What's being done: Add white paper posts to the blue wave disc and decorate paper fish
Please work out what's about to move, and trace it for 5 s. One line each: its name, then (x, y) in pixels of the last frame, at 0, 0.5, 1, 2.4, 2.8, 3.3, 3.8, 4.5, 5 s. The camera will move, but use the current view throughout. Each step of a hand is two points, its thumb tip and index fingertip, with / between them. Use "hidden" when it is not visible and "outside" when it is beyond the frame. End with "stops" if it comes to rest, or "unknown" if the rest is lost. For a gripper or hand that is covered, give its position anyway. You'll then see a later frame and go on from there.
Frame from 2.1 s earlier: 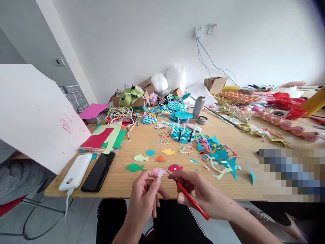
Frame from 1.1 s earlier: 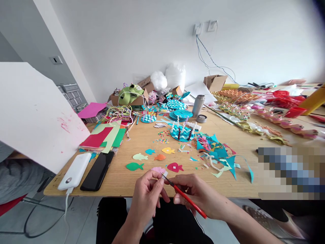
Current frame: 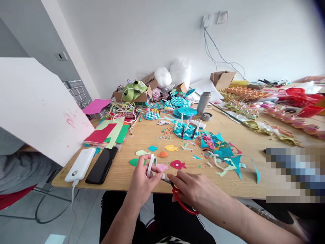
red-handled scissors: (180, 194) (191, 191) (203, 176) (191, 178) stops
white tape roll: (150, 166) (144, 163) (145, 163) (140, 166) (140, 165) (134, 165) stops
small white tape piece: (164, 176) (157, 168) (158, 169) (153, 169) hidden hidden hidden hidden hidden
left hand: (164, 172)/(153, 158) (157, 163)/(146, 155) (158, 164)/(146, 157) (152, 167)/(141, 159) (150, 167)/(142, 159) (144, 166)/(136, 159) stops
right hand: (178, 186)/(169, 180) (190, 189)/(181, 172) (203, 169)/(201, 171) (155, 171)/(159, 175) (161, 168)/(164, 169) (161, 168)/(164, 168) (162, 169)/(163, 169) (157, 171)/(164, 170) (160, 169)/(164, 169)

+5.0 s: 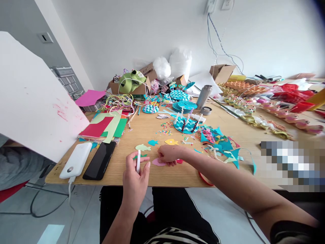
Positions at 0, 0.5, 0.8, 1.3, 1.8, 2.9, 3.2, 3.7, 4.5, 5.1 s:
red-handled scissors: (204, 177) (204, 177) (204, 177) (209, 172) (215, 172) (212, 146) (194, 146) (188, 151) (188, 171) (188, 167)
white tape roll: (139, 161) (138, 162) (134, 161) (143, 158) (151, 157) (163, 155) (163, 156) (159, 156) (161, 160) (163, 158)
left hand: (149, 162)/(140, 155) (146, 160)/(140, 155) (142, 157)/(137, 154) (145, 157)/(144, 155) (155, 159)/(149, 156) (169, 160)/(161, 150) (170, 160)/(163, 151) (165, 157)/(159, 157) (164, 158)/(160, 160) (166, 157)/(163, 158)
right hand: (161, 164)/(166, 164) (159, 163)/(170, 158) (182, 156)/(191, 161) (204, 166)/(205, 170) (210, 169)/(211, 172) (172, 153)/(179, 154) (166, 151)/(173, 152) (172, 150)/(175, 151) (166, 174)/(181, 179) (168, 171)/(187, 173)

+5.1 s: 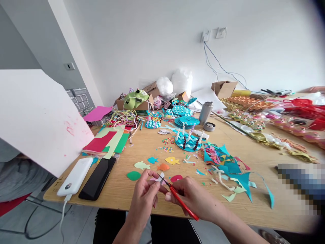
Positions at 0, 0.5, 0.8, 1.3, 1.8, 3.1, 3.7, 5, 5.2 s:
red-handled scissors: (178, 196) (179, 181) (177, 182) (176, 186) (188, 194) (206, 186) stops
white tape roll: (158, 180) (154, 173) (149, 166) (151, 167) (148, 165) (145, 168) (133, 168) (116, 167) (112, 168)
small white tape piece: hidden (165, 165) (161, 171) (161, 176) (157, 170) (159, 168) hidden hidden hidden
left hand: (161, 179)/(159, 180) (157, 171)/(151, 167) (157, 165)/(146, 153) (161, 169)/(153, 156) (157, 166)/(148, 154) (156, 167)/(146, 156) (143, 166)/(132, 155) (124, 164)/(114, 155) (121, 166)/(111, 157)
right hand: (162, 196)/(184, 200) (169, 180)/(182, 185) (173, 182)/(181, 183) (171, 192)/(181, 186) (186, 196)/(192, 191) (159, 165)/(163, 173) (165, 164)/(166, 166) (147, 164)/(148, 166) (143, 165)/(144, 167)

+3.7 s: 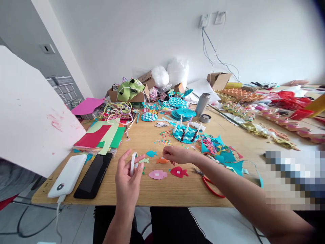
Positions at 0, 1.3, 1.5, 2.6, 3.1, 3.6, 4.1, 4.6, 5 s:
white tape roll: (134, 164) (115, 165) (110, 166) (108, 168) (108, 168) (108, 169) (119, 172) (138, 173) (143, 175)
left hand: (144, 161)/(132, 151) (123, 161)/(111, 152) (120, 163)/(108, 154) (116, 164)/(106, 156) (116, 164)/(107, 156) (116, 165)/(106, 157) (122, 169)/(118, 158) (140, 174)/(136, 160) (146, 174)/(143, 174)
right hand: (165, 157)/(166, 159) (146, 158)/(147, 160) (142, 159)/(143, 161) (143, 159)/(144, 164) (142, 163)/(143, 168) (141, 161)/(143, 166) (140, 155)/(144, 159) (139, 166)/(141, 168) (147, 168)/(147, 173)

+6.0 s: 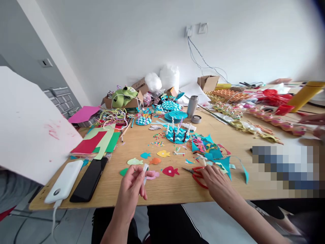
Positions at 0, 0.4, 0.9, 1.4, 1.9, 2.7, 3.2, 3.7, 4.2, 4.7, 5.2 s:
red-handled scissors: (198, 175) (199, 176) (206, 164) (180, 194) (170, 192) (168, 191) (170, 193) (171, 192) (172, 188) (170, 197) (180, 200)
white tape roll: (145, 174) (146, 175) (148, 176) (149, 180) (147, 180) (147, 183) (147, 184) (147, 184) (139, 178) (139, 173) (134, 169)
small white tape piece: hidden hidden hidden hidden hidden hidden hidden hidden (155, 171) (151, 183) (144, 174)
left hand: (147, 170)/(143, 173) (149, 171)/(146, 176) (150, 173)/(146, 175) (152, 174)/(149, 179) (149, 174)/(148, 179) (152, 175)/(149, 180) (151, 176)/(150, 181) (152, 176)/(150, 181) (144, 171)/(137, 171) (152, 177)/(142, 167) (145, 171)/(133, 164)
right hand: (207, 176)/(201, 178) (208, 179)/(202, 178) (211, 167)/(203, 163) (176, 203)/(185, 199) (163, 197)/(177, 196) (160, 196)/(175, 196) (162, 197)/(177, 197) (163, 196)/(179, 196) (169, 188)/(176, 188) (169, 194)/(175, 195) (177, 199)/(185, 199)

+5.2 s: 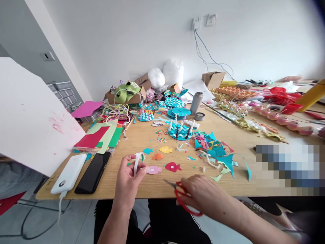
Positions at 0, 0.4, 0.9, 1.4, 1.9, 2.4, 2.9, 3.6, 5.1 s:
red-handled scissors: (183, 195) (195, 179) (196, 175) (196, 175) (196, 175) (196, 175) (196, 175) (196, 175) hidden
white tape roll: (138, 163) (140, 164) (134, 167) (122, 169) (103, 176) (99, 178) (99, 179) stops
small white tape piece: (148, 168) (151, 166) (148, 169) (138, 170) hidden hidden hidden hidden hidden
left hand: (149, 166)/(137, 158) (149, 167)/(139, 159) (143, 168)/(134, 162) (131, 171)/(123, 165) (111, 176)/(105, 170) (107, 177)/(101, 172) stops
right hand: (180, 193)/(188, 194) (197, 179)/(202, 181) (148, 170)/(150, 173) (137, 170)/(142, 174) (132, 167)/(133, 170) (132, 167)/(132, 170) (132, 167)/(133, 169) (131, 169)/(133, 170) (130, 171)/(135, 166)

